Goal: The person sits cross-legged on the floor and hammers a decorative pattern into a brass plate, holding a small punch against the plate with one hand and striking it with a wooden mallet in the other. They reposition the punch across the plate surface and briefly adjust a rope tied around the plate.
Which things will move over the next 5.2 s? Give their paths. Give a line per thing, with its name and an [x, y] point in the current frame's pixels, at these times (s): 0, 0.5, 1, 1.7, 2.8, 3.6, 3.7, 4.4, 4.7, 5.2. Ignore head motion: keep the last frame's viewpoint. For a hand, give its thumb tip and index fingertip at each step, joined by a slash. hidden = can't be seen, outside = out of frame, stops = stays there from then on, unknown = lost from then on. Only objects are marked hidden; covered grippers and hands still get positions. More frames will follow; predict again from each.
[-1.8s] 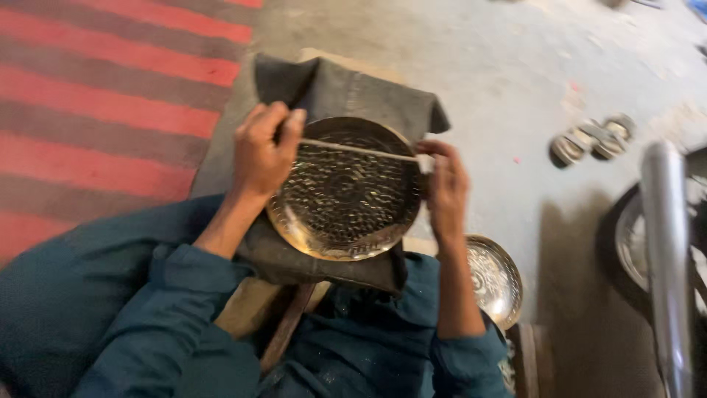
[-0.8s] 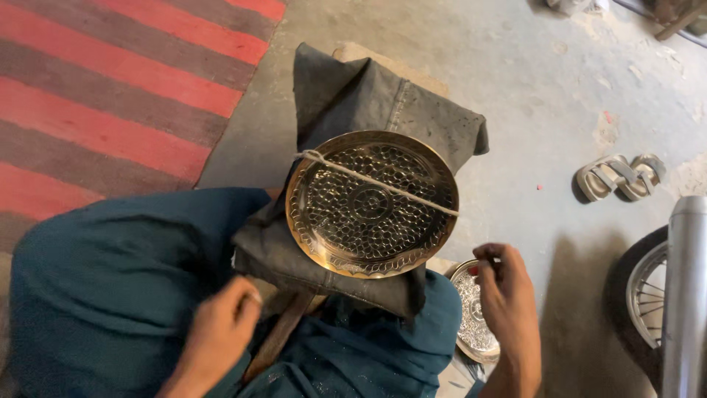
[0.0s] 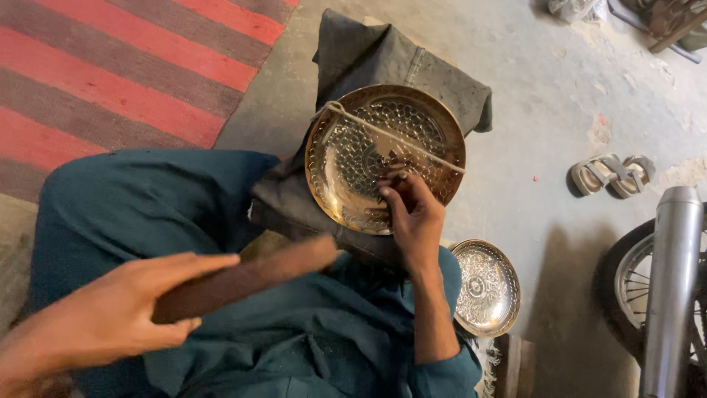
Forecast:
dark wooden mallet stick: [237, 282] [304, 188] [295, 174] [312, 171] [300, 166] [298, 156] [307, 156] [300, 154] [308, 154] [315, 177]
left hand: [189, 327]/[234, 258] [284, 230]/[290, 169] [295, 179]/[336, 141] [299, 168]/[350, 144] [297, 161]/[347, 140] [296, 156]/[343, 133] [300, 163]/[341, 130] [298, 157]/[349, 128] [286, 170]/[331, 121] [297, 202]/[333, 143]

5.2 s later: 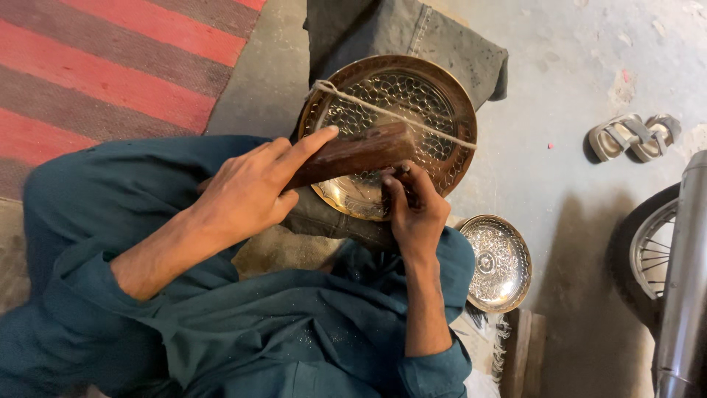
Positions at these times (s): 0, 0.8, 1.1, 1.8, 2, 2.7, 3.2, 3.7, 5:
dark wooden mallet stick: [309, 165] [301, 158] [319, 153] [296, 156] [296, 155] [307, 151] [317, 143] [308, 152] [305, 154]
left hand: [294, 191]/[328, 125] [300, 153]/[346, 123] [299, 152]/[345, 122] [293, 151]/[342, 124] [298, 154]/[341, 125] [293, 158]/[334, 117] [300, 158]/[338, 108] [284, 182]/[320, 116] [304, 161]/[344, 117]

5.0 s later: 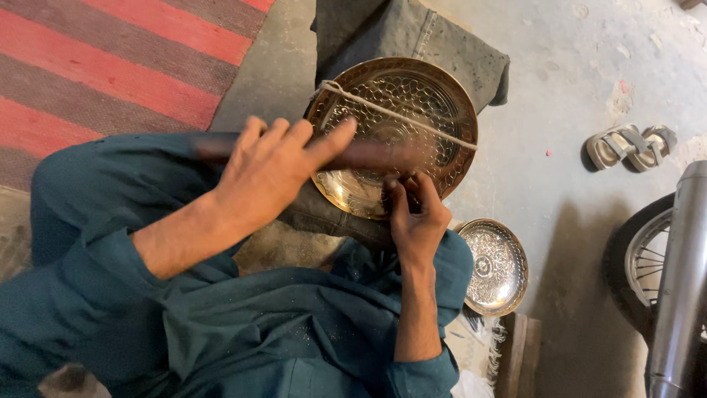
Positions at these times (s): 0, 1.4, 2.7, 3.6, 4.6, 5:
dark wooden mallet stick: [309, 151] [302, 149] [308, 150] [211, 295] [257, 314] [257, 314]
left hand: [308, 159]/[349, 117] [297, 151]/[345, 120] [295, 159]/[337, 114] [198, 336]/[207, 267] [315, 159]/[303, 135] [320, 173]/[309, 163]
right hand: [396, 182]/[407, 171] [396, 182]/[401, 169] [392, 179]/[398, 164] [507, 324]/[530, 312] [532, 325]/[557, 301] [594, 248]/[620, 216]

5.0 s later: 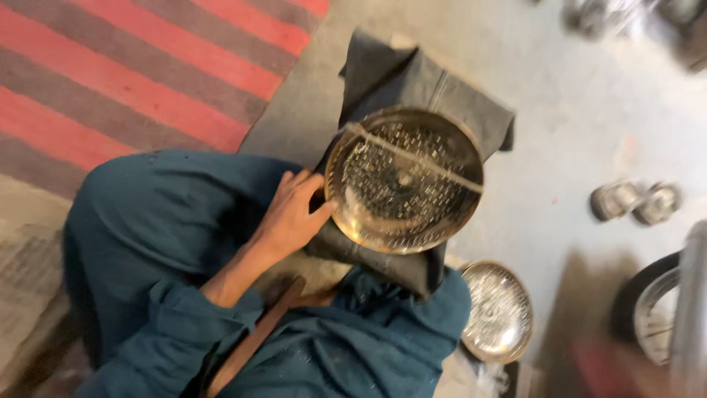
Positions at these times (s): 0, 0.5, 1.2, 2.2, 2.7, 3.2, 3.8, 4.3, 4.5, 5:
thin knotted rope: [416, 159] [423, 163] [426, 149] stops
dark wooden mallet stick: [257, 335] [257, 335] [257, 335] [289, 308] [232, 264] [281, 212] [307, 178] [285, 187] stops
left hand: [335, 202]/[325, 192] [330, 173]/[327, 160] [344, 144]/[349, 131] [280, 334]/[288, 295] [217, 276]/[245, 258] [273, 254]/[268, 204] [295, 207]/[311, 143] [275, 183]/[326, 152] [280, 178]/[324, 147] [278, 181]/[323, 154]
right hand: [592, 296]/[617, 266] [479, 200]/[475, 191] [486, 193]/[486, 184] [377, 207]/[381, 186] [371, 202]/[374, 188] stops

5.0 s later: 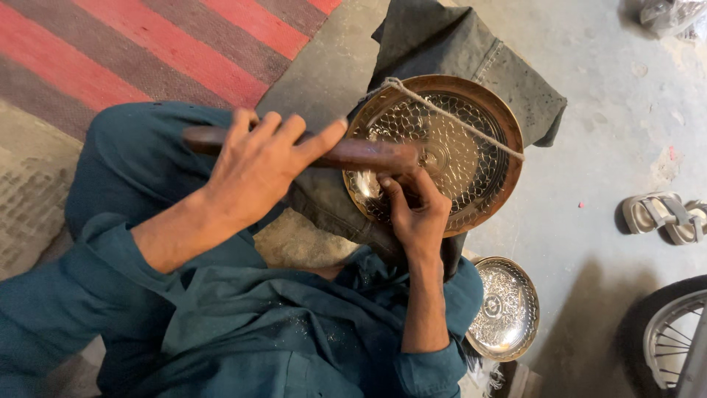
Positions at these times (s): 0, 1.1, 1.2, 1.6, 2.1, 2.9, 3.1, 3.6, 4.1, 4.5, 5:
dark wooden mallet stick: [303, 148] [321, 135] [296, 138] [294, 140] [276, 151] [311, 154] [314, 165] [293, 173] [294, 174] [290, 170] [305, 152]
left hand: [290, 146]/[342, 120] [298, 156]/[334, 105] [288, 140]/[337, 111] [286, 139]/[336, 109] [271, 148]/[314, 115] [297, 190]/[301, 123] [291, 191]/[315, 128] [285, 168]/[320, 133] [279, 175]/[321, 137] [277, 169]/[314, 133] [292, 180]/[305, 119]

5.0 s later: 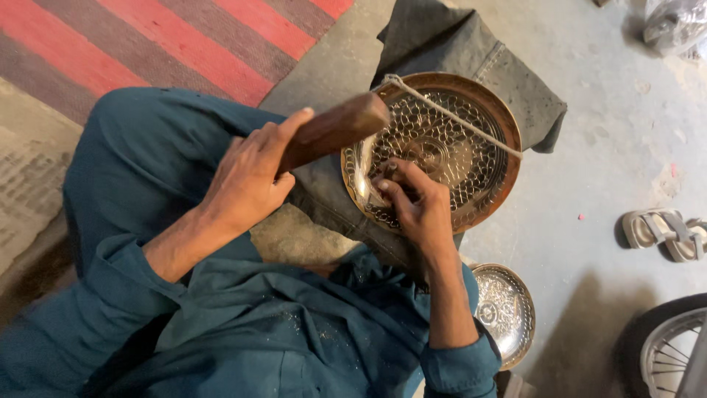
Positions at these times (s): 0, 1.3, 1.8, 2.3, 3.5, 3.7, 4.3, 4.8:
dark wooden mallet stick: [304, 142] [310, 162] [290, 161] [289, 161] [298, 165] [309, 176] [301, 174] [297, 180]
small metal punch: [390, 170] [388, 165] [375, 163] [395, 166] [384, 171] [383, 169] [384, 172] [385, 176]
left hand: [290, 174]/[306, 112] [298, 197]/[306, 133] [277, 184]/[295, 129] [277, 194]/[283, 136] [300, 202]/[289, 139] [290, 206]/[308, 151] [287, 196]/[300, 141] [287, 200]/[313, 150]

